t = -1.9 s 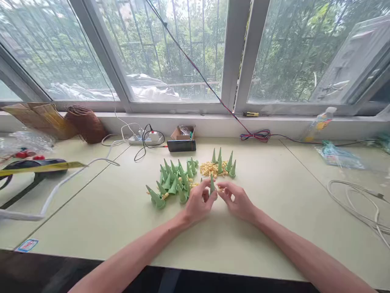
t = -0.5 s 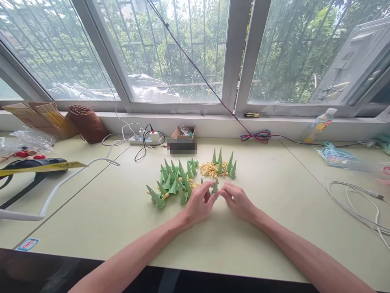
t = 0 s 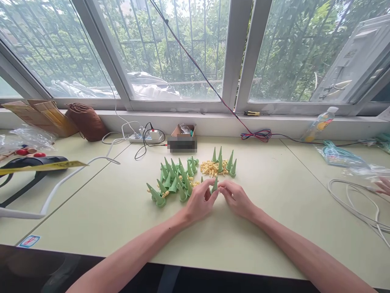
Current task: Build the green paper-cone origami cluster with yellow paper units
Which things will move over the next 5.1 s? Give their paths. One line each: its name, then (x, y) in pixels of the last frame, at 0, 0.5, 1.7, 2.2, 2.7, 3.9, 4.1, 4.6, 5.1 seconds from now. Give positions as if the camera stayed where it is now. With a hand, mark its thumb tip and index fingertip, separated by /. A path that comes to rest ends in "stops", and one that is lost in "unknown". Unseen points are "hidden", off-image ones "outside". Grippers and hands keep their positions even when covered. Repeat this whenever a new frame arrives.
left hand: (217, 191)/(218, 185) (218, 192)/(219, 185) (216, 188)/(214, 179) (217, 188)/(215, 179) (218, 193)/(217, 181) (219, 197)/(222, 190) (219, 197)/(223, 192) (217, 191)/(218, 180) (218, 190)/(217, 178)
right hand: (221, 188)/(218, 191) (223, 188)/(218, 187) (222, 189)/(219, 187) (221, 190)/(221, 191) (222, 188)/(224, 195) (224, 186)/(228, 198) (225, 186)/(229, 200) (222, 188)/(220, 186) (221, 188)/(217, 187)

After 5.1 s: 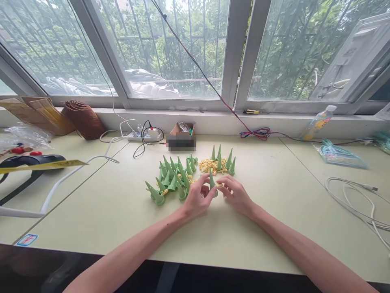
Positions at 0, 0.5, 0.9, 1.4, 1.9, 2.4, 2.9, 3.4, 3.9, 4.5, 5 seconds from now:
left hand: (216, 188)/(215, 176) (216, 189)/(217, 180) (216, 189)/(219, 180) (215, 187)/(214, 174) (215, 182)/(212, 172) (217, 188)/(216, 176) (217, 194)/(223, 186) (215, 188)/(215, 176) (216, 188)/(216, 175) (216, 189)/(219, 178) (217, 190)/(221, 180)
right hand: (220, 186)/(216, 186) (220, 186)/(218, 191) (221, 186)/(222, 193) (220, 189)/(217, 185) (221, 188)/(216, 185) (222, 187)/(219, 191) (223, 185)/(226, 196) (220, 188)/(218, 183) (221, 188)/(218, 189) (222, 187)/(221, 192) (222, 187)/(223, 194)

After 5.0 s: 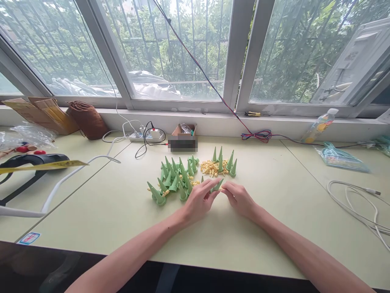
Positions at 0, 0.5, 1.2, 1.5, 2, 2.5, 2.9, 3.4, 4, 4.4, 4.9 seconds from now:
yellow folded paper unit: (221, 190) (223, 187) (225, 183) (225, 185) (227, 186) (229, 183) (225, 188) (225, 188) (225, 188) (226, 186) (228, 184)
left hand: (218, 191)/(222, 182) (214, 186)/(215, 180) (219, 189)/(215, 196) (220, 191)/(216, 196) (218, 191)/(223, 190) (213, 184)/(215, 192) (214, 185)/(218, 202) (215, 184)/(219, 198) (220, 193)/(223, 187) (220, 191)/(221, 184) (217, 187)/(216, 193)
right hand: (224, 189)/(224, 195) (227, 184)/(224, 186) (228, 184)/(225, 188) (228, 185)/(224, 189) (229, 186)/(228, 194) (232, 183)/(229, 189) (230, 186)/(224, 190) (230, 187)/(224, 190) (228, 186)/(227, 193) (229, 184)/(226, 189) (233, 184)/(228, 187)

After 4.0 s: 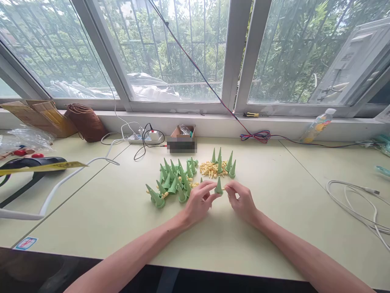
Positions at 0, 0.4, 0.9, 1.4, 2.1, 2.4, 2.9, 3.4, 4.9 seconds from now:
left hand: (219, 194)/(223, 188) (220, 193)/(221, 185) (216, 189)/(215, 194) (214, 185)/(217, 199) (220, 192)/(218, 181) (220, 193)/(220, 181) (217, 191)/(219, 177) (219, 192)/(220, 177) (224, 193)/(220, 188)

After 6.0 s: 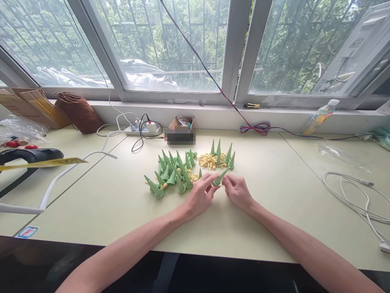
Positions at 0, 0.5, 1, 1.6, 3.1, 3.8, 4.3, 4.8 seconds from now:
left hand: (219, 186)/(223, 176) (218, 184)/(219, 168) (217, 184)/(220, 169) (219, 184)/(223, 174) (219, 181)/(225, 176) (220, 182)/(227, 179) stops
right hand: (223, 176)/(225, 187) (222, 178)/(225, 188) (221, 179)/(225, 189) (220, 182)/(225, 192) (218, 185)/(221, 179) (219, 184)/(218, 182) stops

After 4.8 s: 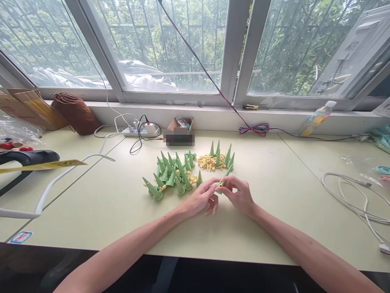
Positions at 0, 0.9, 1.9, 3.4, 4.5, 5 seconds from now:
green paper cone: (221, 183) (221, 180) (216, 179) (213, 178) stops
left hand: (219, 184)/(227, 182) (219, 183)/(224, 178) (221, 187)/(218, 180) (219, 193)/(221, 196) (216, 187)/(219, 187) (213, 186)/(220, 176)
right hand: (218, 187)/(220, 184) (218, 186)/(222, 176) (223, 181)/(223, 175) (225, 177)/(212, 169) (225, 177)/(220, 175) (228, 173)/(222, 171)

